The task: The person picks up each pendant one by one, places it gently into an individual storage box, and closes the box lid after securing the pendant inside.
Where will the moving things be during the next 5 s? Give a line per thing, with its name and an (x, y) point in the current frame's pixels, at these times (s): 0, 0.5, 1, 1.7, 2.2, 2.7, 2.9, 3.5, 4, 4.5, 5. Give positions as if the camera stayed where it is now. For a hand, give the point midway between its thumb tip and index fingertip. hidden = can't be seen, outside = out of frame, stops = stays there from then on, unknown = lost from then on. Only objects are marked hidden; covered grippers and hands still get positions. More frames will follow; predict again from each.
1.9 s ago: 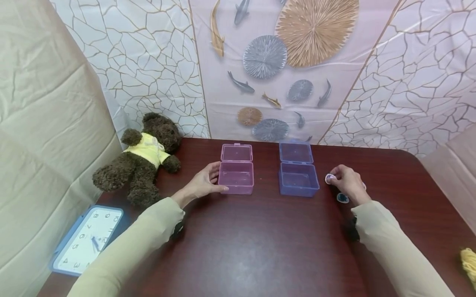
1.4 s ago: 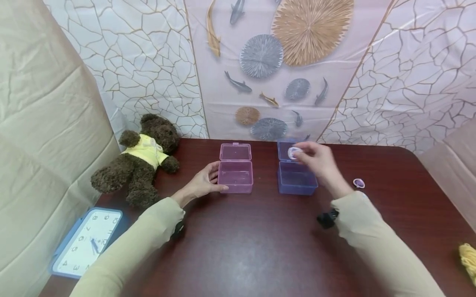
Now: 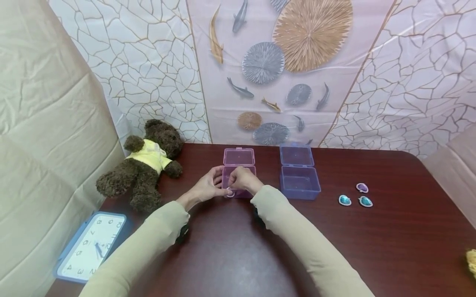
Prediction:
purple gem pendant: (362, 188) (362, 188) (362, 188) (362, 186) (360, 166) (259, 161) (241, 170) (233, 177) stops
right hand: (235, 186) (241, 176) (356, 169) (366, 189) (362, 164) (266, 158) (246, 168) (240, 175) stops

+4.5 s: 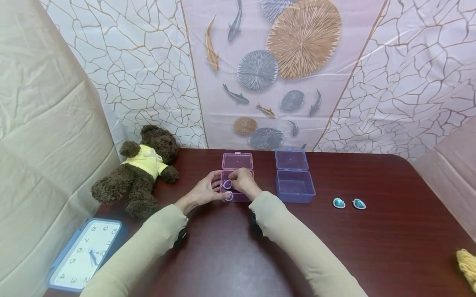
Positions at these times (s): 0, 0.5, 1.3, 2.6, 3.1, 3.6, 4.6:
teal gem pendant: (339, 203) (339, 203) (339, 203) (335, 203) (332, 203) (308, 176) (286, 195)
left hand: (232, 182) (232, 182) (261, 172) (289, 180) stops
right hand: (235, 180) (237, 178) (317, 164) (338, 200) (334, 200) (313, 173) (290, 190)

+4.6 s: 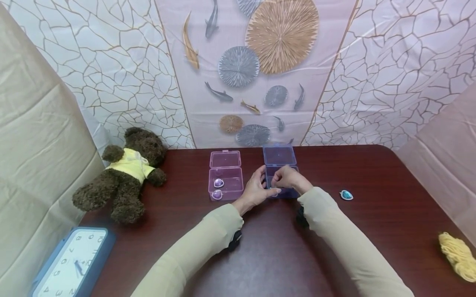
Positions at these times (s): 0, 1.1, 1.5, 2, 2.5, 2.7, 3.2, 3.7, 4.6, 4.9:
teal gem pendant: (347, 195) (347, 195) (346, 195) (338, 191) (306, 165) (288, 167) (276, 175) (272, 176) (271, 179) (271, 181)

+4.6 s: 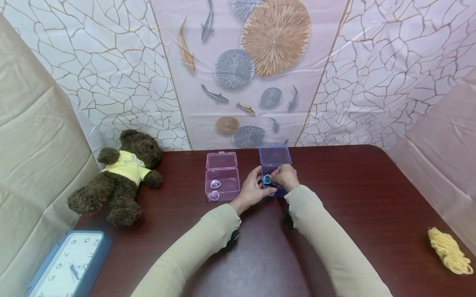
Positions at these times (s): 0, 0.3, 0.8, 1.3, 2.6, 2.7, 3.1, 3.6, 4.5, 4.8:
left hand: (273, 177) (273, 177) (273, 177) (272, 177) (271, 171) (271, 172) (272, 172) (262, 162) (212, 178) (214, 181)
right hand: (277, 179) (276, 180) (279, 175) (300, 157) (297, 168) (297, 169) (297, 171) (302, 160) (246, 155) (241, 156)

